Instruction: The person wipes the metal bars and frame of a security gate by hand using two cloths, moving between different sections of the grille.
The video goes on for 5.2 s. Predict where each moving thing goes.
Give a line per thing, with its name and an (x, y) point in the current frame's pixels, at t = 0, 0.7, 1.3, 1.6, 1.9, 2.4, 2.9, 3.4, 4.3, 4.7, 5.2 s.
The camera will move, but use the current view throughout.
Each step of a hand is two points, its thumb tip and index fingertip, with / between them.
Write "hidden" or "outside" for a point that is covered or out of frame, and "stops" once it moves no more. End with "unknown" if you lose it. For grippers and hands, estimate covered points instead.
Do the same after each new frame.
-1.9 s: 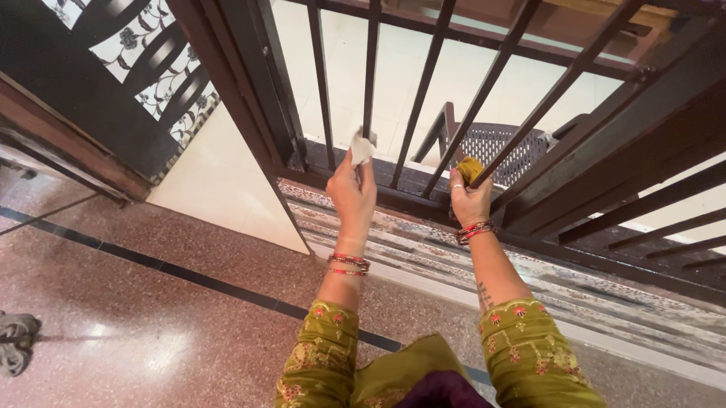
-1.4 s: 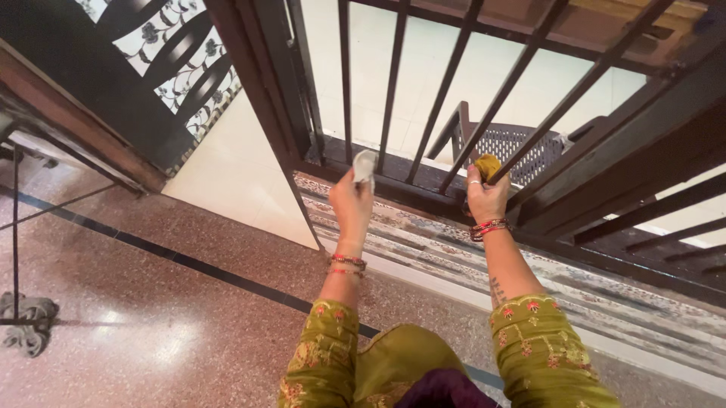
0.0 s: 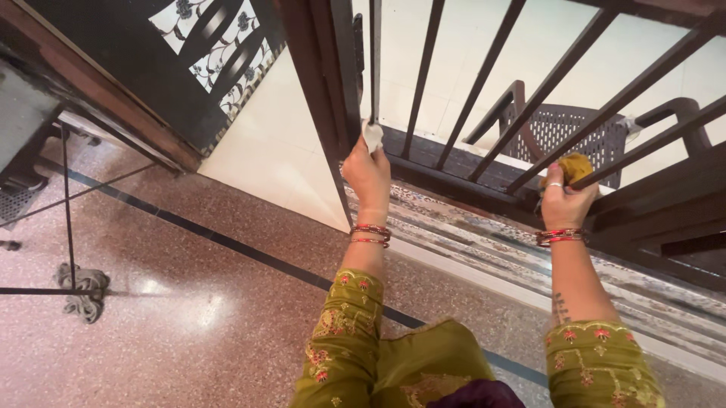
white cloth: (372, 136) (405, 150) (411, 127) (433, 141) (452, 127) (444, 142) (483, 145) (441, 144) stops
yellow cloth: (574, 169) (574, 161) (571, 152) (572, 150) (570, 151) (569, 149) (571, 145) (571, 146) (576, 174) (591, 188) (570, 119)
left hand: (377, 143)/(370, 127) (399, 159)/(397, 133) (407, 138)/(400, 105) (431, 141)/(424, 119) (443, 134)/(443, 100) (447, 141)/(442, 122) (473, 155)/(483, 124) (432, 151)/(438, 120) (433, 151)/(435, 127) (432, 151)/(434, 127) (454, 174)/(439, 128)
right hand: (553, 168)/(562, 165) (555, 160)/(576, 156) (554, 149)/(572, 146) (554, 148)/(571, 147) (550, 149)/(568, 148) (550, 146)/(565, 143) (551, 144)/(559, 145) (554, 142)/(555, 143) (562, 159)/(560, 158) (596, 178)/(561, 183) (552, 103)/(539, 106)

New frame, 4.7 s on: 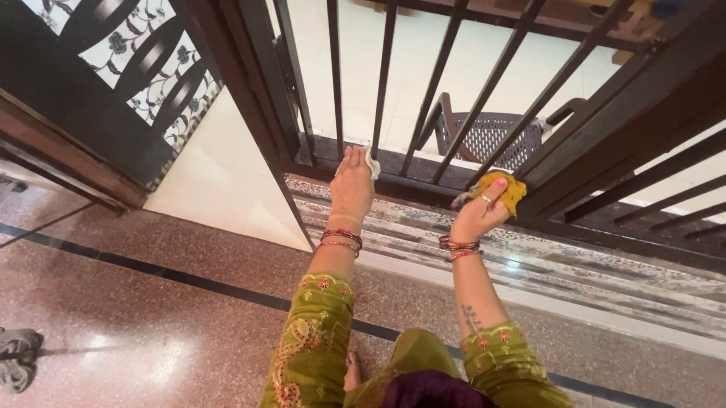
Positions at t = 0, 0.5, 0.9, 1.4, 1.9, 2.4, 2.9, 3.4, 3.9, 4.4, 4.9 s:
white cloth: (370, 163) (365, 165) (368, 163) (367, 165) (364, 163) (359, 165) stops
yellow cloth: (501, 190) (473, 131) (457, 159) (523, 142) (501, 177) (550, 147) (518, 185) (479, 165) (492, 191) (479, 162) (537, 149)
left hand: (363, 170)/(362, 147) (387, 189)/(366, 148) (387, 207)/(368, 149) (385, 206)/(367, 148) (384, 208)/(367, 152) (383, 206)/(365, 156) (379, 205)/(364, 158) stops
right hand: (503, 182)/(477, 188) (454, 120)/(446, 122) (438, 153)/(440, 155) (501, 127)/(499, 126) (481, 168)/(485, 164) (532, 135)/(530, 128) (498, 177)/(500, 191) (465, 160)/(468, 152) (459, 196)/(469, 197) (476, 173)/(490, 155) (522, 166)/(536, 149)

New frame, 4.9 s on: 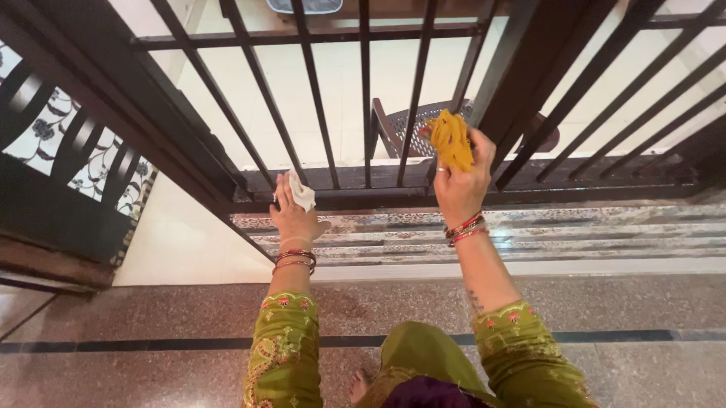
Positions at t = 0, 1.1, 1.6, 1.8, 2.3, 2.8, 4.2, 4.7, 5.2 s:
white cloth: (302, 192) (308, 194) (309, 193) (309, 194) (309, 194) (309, 192) (295, 190) (252, 164) (254, 191)
yellow cloth: (450, 141) (410, 167) (385, 141) (371, 166) (340, 161) (336, 187) (341, 186) (346, 182) (347, 184)
left hand: (330, 226)/(305, 183) (338, 234)/(312, 186) (337, 232)/(313, 187) (336, 233)/(312, 184) (333, 233)/(309, 182) (333, 232)/(312, 184) (311, 200)/(293, 180) (264, 166)/(257, 161) (267, 194)/(263, 193)
right hand: (443, 158)/(449, 141) (407, 181)/(410, 169) (385, 165)/(386, 156) (377, 180)/(373, 169) (350, 178)/(340, 161) (346, 200)/(341, 190) (348, 201)/(344, 192) (354, 196)/(350, 196) (352, 197)/(351, 196)

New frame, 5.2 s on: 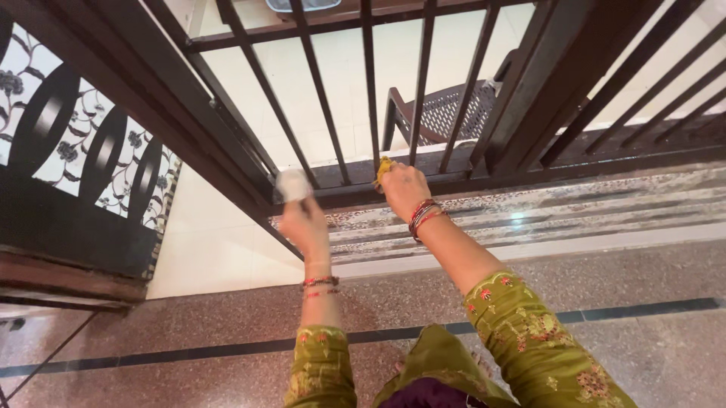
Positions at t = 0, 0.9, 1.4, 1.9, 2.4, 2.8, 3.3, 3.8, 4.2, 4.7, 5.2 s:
white cloth: (293, 186) (278, 194) (294, 169) (337, 155) (338, 171) (365, 153) (369, 161) (362, 165) (375, 169) (386, 164) (386, 164)
yellow cloth: (383, 171) (385, 167) (384, 164) (382, 169) (381, 167) (385, 177) (400, 133) (433, 114) (429, 148) (457, 111) (441, 163)
left hand: (306, 188)/(302, 188) (295, 191)/(294, 193) (309, 165)/(312, 173) (342, 153)/(319, 135) (344, 167)/(331, 158) (371, 151)/(352, 133) (374, 160)/(370, 149) (369, 167)/(362, 159) (383, 169)/(369, 153) (385, 168)/(379, 153) (381, 174)/(379, 158)
right hand: (389, 184)/(388, 184) (383, 180)/(387, 179) (386, 181)/(388, 180) (382, 187)/(385, 185) (387, 185)/(387, 184) (396, 191)/(382, 175) (409, 155)/(405, 145) (444, 140)/(449, 139) (441, 164)/(441, 162) (470, 138)/(472, 135) (446, 181)/(446, 177)

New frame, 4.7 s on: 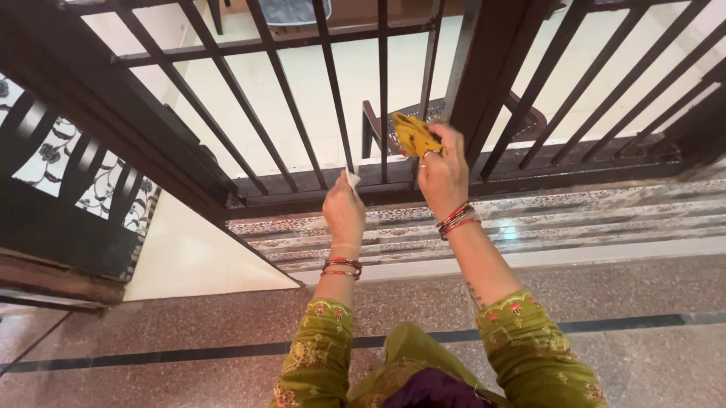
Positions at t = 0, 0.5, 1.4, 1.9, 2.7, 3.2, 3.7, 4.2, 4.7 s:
white cloth: (353, 180) (353, 180) (273, 216) (238, 165) (208, 178) (240, 201) (255, 202) (288, 199) (325, 197)
yellow cloth: (415, 135) (405, 181) (388, 187) stops
left hand: (351, 184)/(346, 169) (347, 190)/(347, 174) (278, 222)/(280, 224) (244, 171)/(238, 170) (217, 183)/(214, 180) (247, 213)/(233, 197) (261, 214)/(248, 188) (287, 206)/(279, 184) (322, 211)/(314, 182)
right hand: (427, 160)/(428, 159) (410, 199)/(410, 195) (396, 188)/(395, 186) (398, 188)/(397, 186) stops

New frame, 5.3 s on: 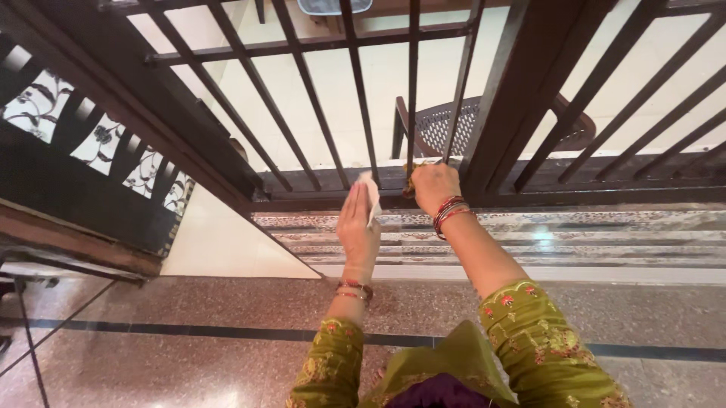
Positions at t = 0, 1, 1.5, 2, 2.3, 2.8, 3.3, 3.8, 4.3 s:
white cloth: (371, 195) (370, 185) (366, 187) (364, 189) (363, 189) (359, 189) (358, 185) (358, 190) (359, 192)
yellow cloth: (412, 177) (416, 141) (435, 155) (445, 157) (435, 182) (391, 188) (412, 202) (466, 168) (537, 150)
left hand: (369, 215)/(363, 187) (376, 221)/(360, 172) (379, 228)/(354, 170) (378, 230)/(352, 169) (379, 233)/(350, 170) (370, 233)/(348, 170) stops
right hand: (420, 184)/(419, 185) (406, 163)/(414, 167) (425, 174)/(420, 173) (424, 171)/(425, 175) (423, 196)/(423, 195) (397, 199)/(397, 177) (428, 213)/(424, 186) (467, 169)/(479, 162) (529, 162)/(547, 148)

